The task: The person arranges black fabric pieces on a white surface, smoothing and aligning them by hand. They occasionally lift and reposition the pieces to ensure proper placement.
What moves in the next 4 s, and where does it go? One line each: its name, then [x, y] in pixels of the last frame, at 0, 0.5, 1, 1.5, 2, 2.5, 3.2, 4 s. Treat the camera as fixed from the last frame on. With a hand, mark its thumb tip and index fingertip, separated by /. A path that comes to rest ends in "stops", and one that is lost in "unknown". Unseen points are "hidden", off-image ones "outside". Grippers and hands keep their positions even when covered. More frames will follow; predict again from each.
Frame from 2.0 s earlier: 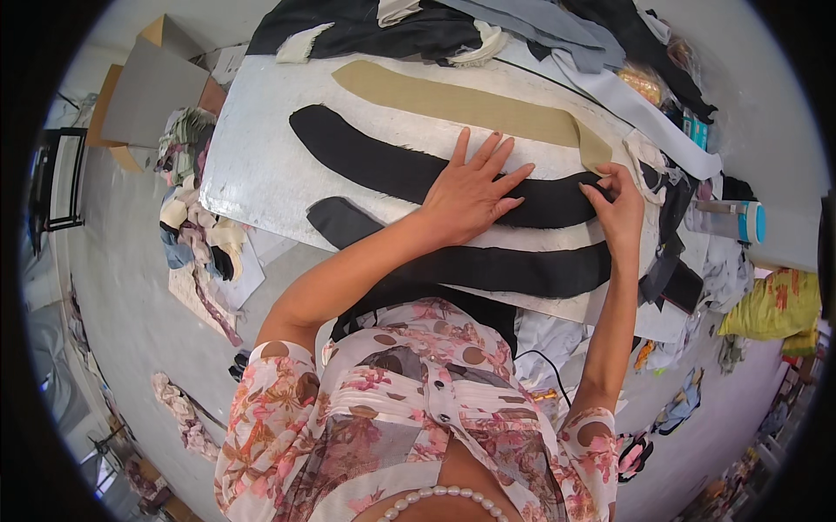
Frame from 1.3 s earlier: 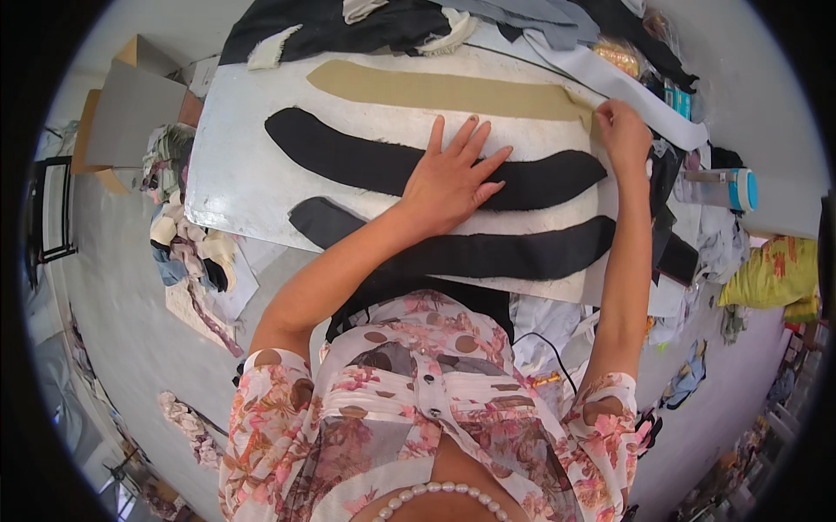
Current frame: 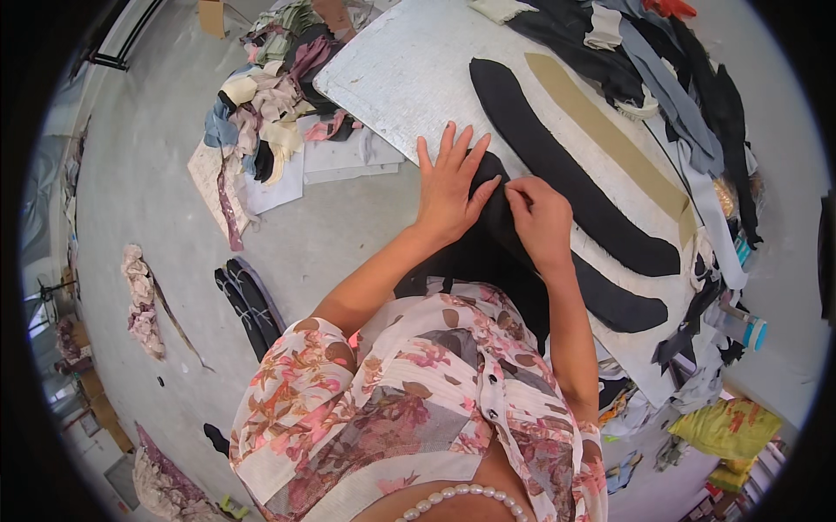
sheer black fabric strip: [499, 206] [539, 225] [581, 280] [562, 270] [558, 274] [562, 272] [568, 277] [555, 267]
left hand: [492, 182]/[488, 140] [478, 176]/[480, 135] [475, 174]/[475, 133] [534, 232]/[555, 200] [576, 276]/[588, 261] [580, 271]/[579, 270] [575, 270]/[573, 268] [570, 267]/[572, 267]
right hand: [512, 190]/[512, 184] [597, 203]/[582, 195] [670, 282]/[665, 273] [642, 288]/[656, 278] [592, 278]/[599, 276] [607, 287]/[614, 287] [675, 337]/[679, 339] [660, 317]/[675, 308]

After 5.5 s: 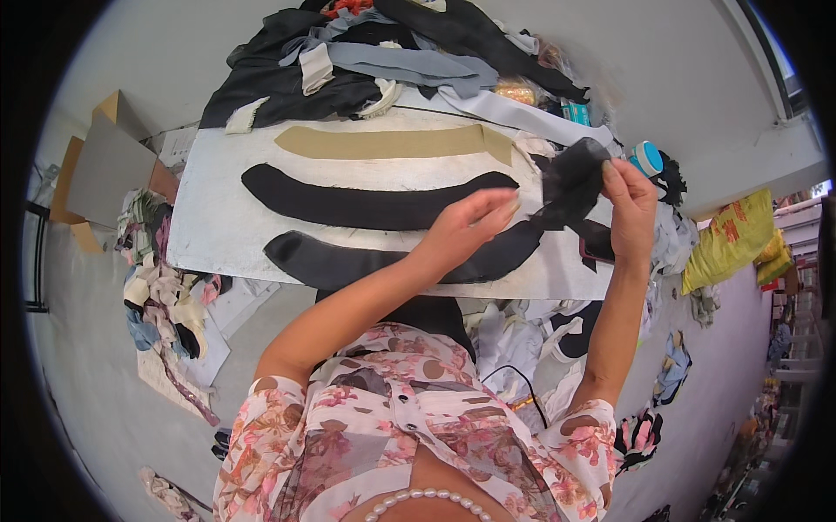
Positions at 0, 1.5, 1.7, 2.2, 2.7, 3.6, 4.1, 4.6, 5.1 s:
sheer black fabric strip: [571, 187] [642, 187] [617, 175] [423, 220] [348, 213] [356, 212] [360, 211] [372, 217] [358, 210]
left hand: [510, 213]/[510, 193] [623, 134]/[619, 139] [605, 126]/[597, 128] [368, 161]/[376, 167] [261, 180]/[259, 190] [299, 179]/[288, 156] [338, 194]/[334, 163] [386, 212]/[387, 177] [428, 223]/[428, 181]
right hand: [603, 167]/[595, 161] [645, 183]/[605, 171] [619, 175]/[575, 155] [472, 244]/[469, 212] [386, 224]/[380, 200] [390, 216]/[388, 190] [395, 221]/[390, 191] [415, 215]/[411, 180] [451, 211]/[449, 178]

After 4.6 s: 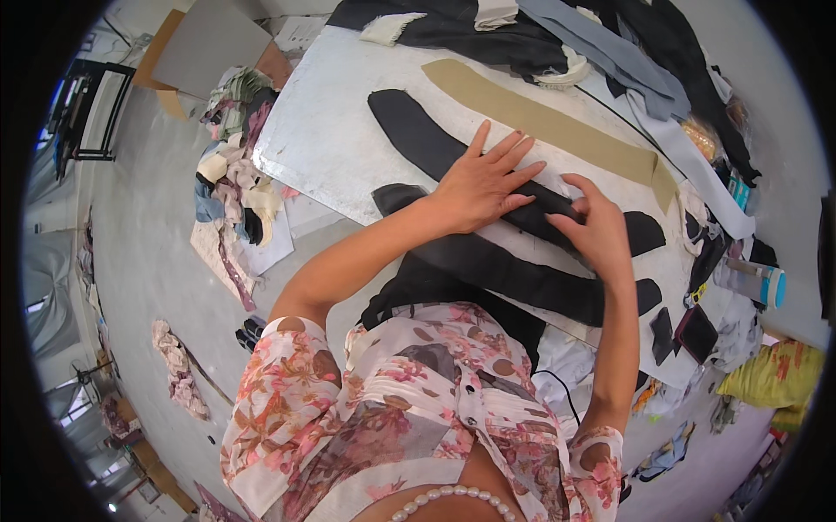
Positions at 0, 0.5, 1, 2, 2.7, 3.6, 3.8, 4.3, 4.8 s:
tan fabric strip: [555, 127] [555, 127] [555, 127] [555, 127] [553, 128] [563, 80] [564, 73] stops
sheer black fabric strip: [512, 204] [498, 187] [497, 190] [493, 185] [510, 198] stops
left hand: [526, 200]/[543, 163] [564, 234]/[583, 189] [561, 234]/[581, 192] [561, 236]/[579, 188] [463, 82]/[461, 67] [470, 10]/outside [469, 3]/outside [436, 1]/outside [334, 104]/[331, 87]
right hand: [554, 219]/[566, 179] [590, 231]/[603, 195] [629, 227]/[651, 200] [610, 222]/[629, 191] [659, 184]/[667, 183] [678, 170]/[677, 180] [670, 158]/[671, 167] [676, 133]/[679, 130] [653, 208]/[652, 205]

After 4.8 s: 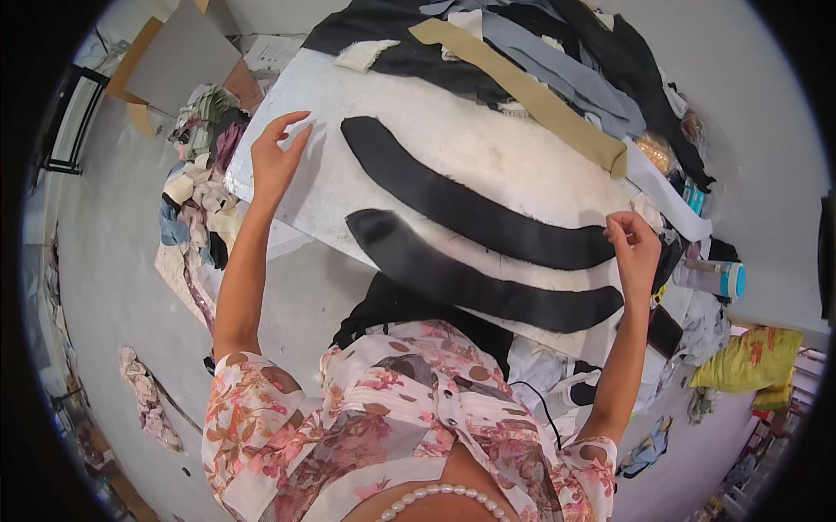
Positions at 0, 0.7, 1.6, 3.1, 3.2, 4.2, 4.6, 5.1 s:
stack of curved black fabric pieces: [468, 213] [468, 213] [468, 213] [468, 213] [468, 213] [554, 244] [561, 244] [561, 244]
thin grey fabric tie: hidden hidden [672, 246] [612, 245] [612, 244] [591, 256] [570, 197] [576, 210]
left hand: [308, 127]/[306, 110] [306, 182]/[302, 165] [337, 150]/[339, 130] [594, 220]/[587, 196] [594, 234]/[585, 207] [606, 231]/[613, 216] [563, 179]/[575, 172] [560, 199]/[566, 193]
right hand: [612, 220]/[611, 217] [550, 288]/[548, 285] [673, 248]/[673, 253] [620, 243]/[614, 247] [619, 242]/[614, 247] [591, 265]/[585, 254] [590, 268]/[590, 259] [595, 272]/[594, 268]

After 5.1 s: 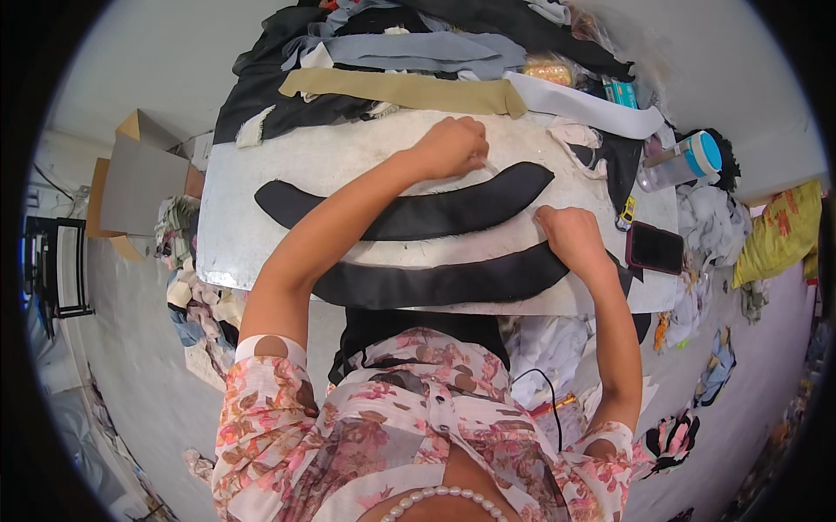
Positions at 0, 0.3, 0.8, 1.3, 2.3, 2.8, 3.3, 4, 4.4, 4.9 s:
thin grey fabric tie: [494, 170] [479, 165] [462, 173] [465, 168] [515, 182] [510, 196] [515, 205] [512, 203] [518, 204] [521, 205]
left hand: [473, 168]/[477, 159] [458, 136]/[452, 147] [434, 154]/[439, 159] [440, 158]/[432, 159] [513, 196]/[512, 196] [511, 195]/[507, 194] [505, 200]/[516, 194] [486, 195]/[497, 195] [508, 200]/[504, 198] [512, 213]/[515, 207]
right hand: [543, 221]/[542, 217] [551, 223]/[551, 222] [549, 232]/[552, 232] [543, 237]/[549, 238] [533, 192]/[523, 177] [528, 200]/[524, 200] [520, 201]/[515, 189] [534, 213]/[540, 214] [532, 215]/[538, 217] [523, 222]/[525, 227]

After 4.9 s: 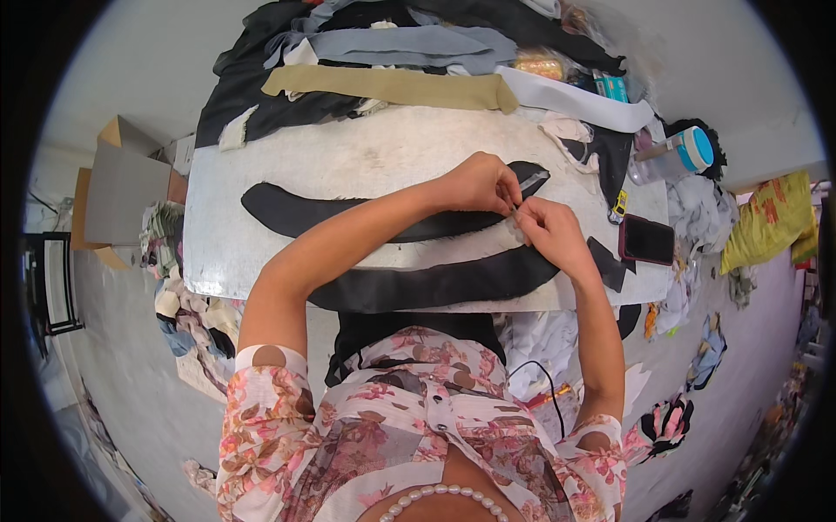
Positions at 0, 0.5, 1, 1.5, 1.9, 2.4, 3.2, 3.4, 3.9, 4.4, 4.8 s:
left hand: [507, 210]/[510, 204] [504, 206]/[511, 203] [506, 205]/[506, 202] [505, 205]/[501, 197] [511, 205]/[521, 204] [502, 203]/[510, 199] [471, 228]/[486, 186] [463, 233]/[472, 180] [409, 206]/[420, 173] [325, 207]/[329, 189] [393, 140]/[404, 88]
right hand: [519, 219]/[520, 224] [528, 204]/[522, 180] [529, 204]/[531, 200] [512, 220]/[511, 217] [519, 211]/[515, 207] [529, 198]/[527, 193] [518, 210]/[509, 184] [508, 211]/[506, 178] [602, 155]/[603, 153] [587, 145]/[596, 151] [578, 104]/[581, 104]

